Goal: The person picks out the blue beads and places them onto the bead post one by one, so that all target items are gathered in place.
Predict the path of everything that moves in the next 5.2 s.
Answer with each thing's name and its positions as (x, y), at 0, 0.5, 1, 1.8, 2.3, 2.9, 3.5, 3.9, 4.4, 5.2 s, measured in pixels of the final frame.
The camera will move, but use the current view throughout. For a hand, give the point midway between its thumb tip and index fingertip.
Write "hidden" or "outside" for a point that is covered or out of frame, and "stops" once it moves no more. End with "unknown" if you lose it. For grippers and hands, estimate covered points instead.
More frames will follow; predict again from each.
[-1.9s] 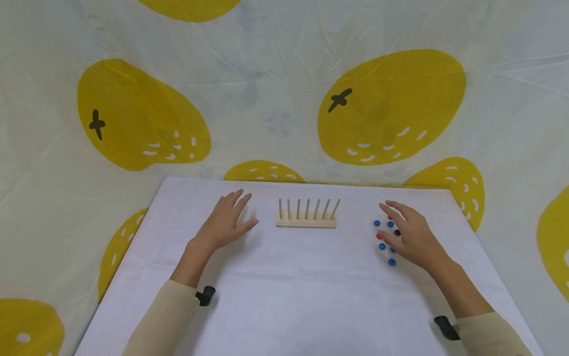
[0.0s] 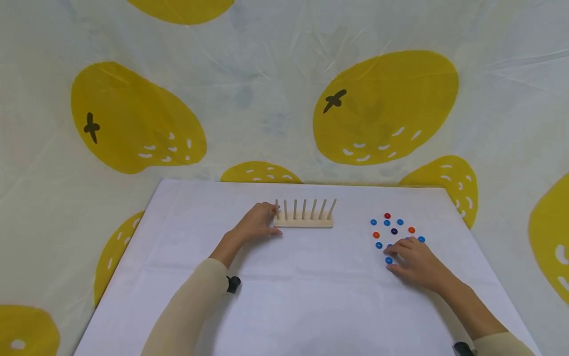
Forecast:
blue bead: (389, 260) (389, 260) (388, 261) (388, 251) (376, 228) (349, 205) (315, 198) (301, 197) (287, 196) (276, 200)
right hand: (393, 263) (394, 264) (394, 265) (393, 255) (383, 233) (354, 210) (320, 201) (307, 200) (292, 199) (281, 203)

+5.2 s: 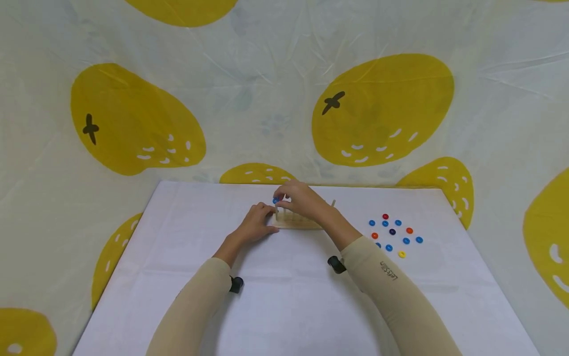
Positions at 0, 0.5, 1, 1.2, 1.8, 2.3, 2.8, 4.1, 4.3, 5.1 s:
blue bead: (276, 201) (276, 202) (276, 203) (276, 204) (277, 219) stops
right hand: (280, 204) (282, 205) (282, 205) (282, 204) (282, 204) (294, 200) (327, 204) (383, 244) stops

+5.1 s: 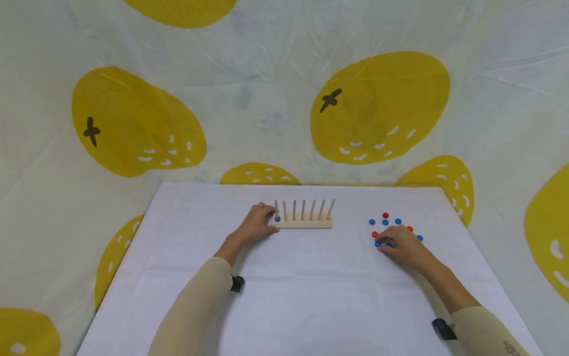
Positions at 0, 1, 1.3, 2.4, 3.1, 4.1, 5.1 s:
blue bead: (378, 243) (368, 232) (355, 223) (302, 198) (280, 196) (277, 201) (276, 201)
right hand: (384, 246) (374, 236) (362, 226) (307, 201) (284, 199) (281, 204) (282, 203)

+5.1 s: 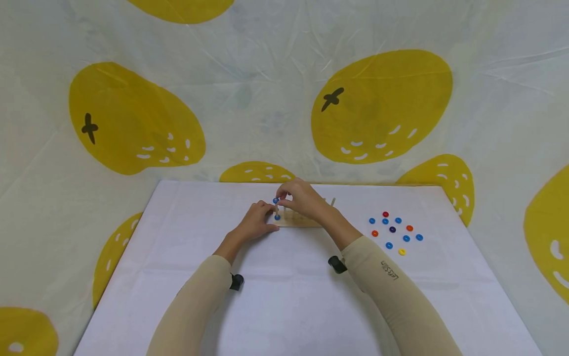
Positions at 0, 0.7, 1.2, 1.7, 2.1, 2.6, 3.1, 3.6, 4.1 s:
blue bead: (276, 200) (277, 215) stops
right hand: (282, 202) (285, 199) (310, 197) (350, 206) (377, 221) (392, 238) (394, 248) (395, 248) (391, 240)

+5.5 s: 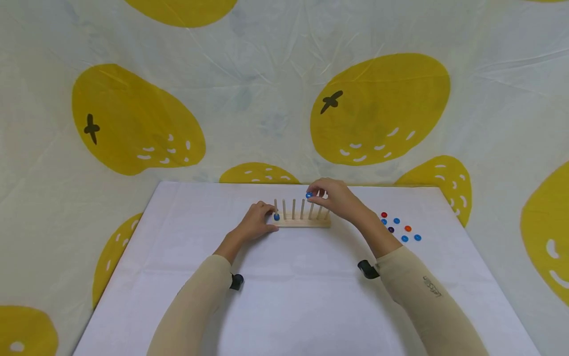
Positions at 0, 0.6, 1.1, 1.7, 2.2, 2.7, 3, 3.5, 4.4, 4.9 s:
blue bead: (309, 195) (283, 195) (275, 199) (275, 201) (275, 202) (275, 202) (275, 202) (276, 214) stops
right hand: (314, 199) (288, 198) (279, 201) (280, 203) (281, 204) (282, 204) (282, 204) (286, 200) (352, 207) (376, 216)

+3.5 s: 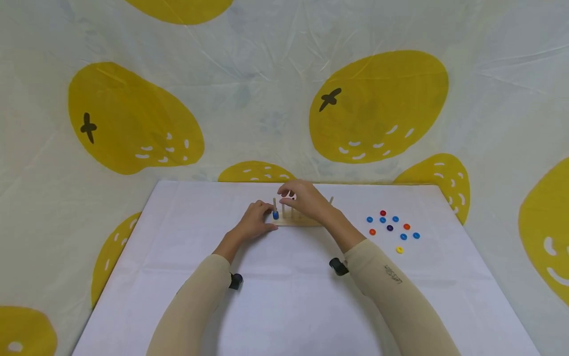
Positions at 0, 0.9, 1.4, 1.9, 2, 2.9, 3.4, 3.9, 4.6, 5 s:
blue bead: (369, 220) (369, 220) (369, 220) (369, 220) (370, 219) (367, 215) (352, 205) (327, 193) (292, 190) (282, 192)
right hand: (285, 199) (351, 205) (375, 214) (376, 220) (376, 221) (372, 217) (357, 208) (333, 195) (298, 193) (287, 195)

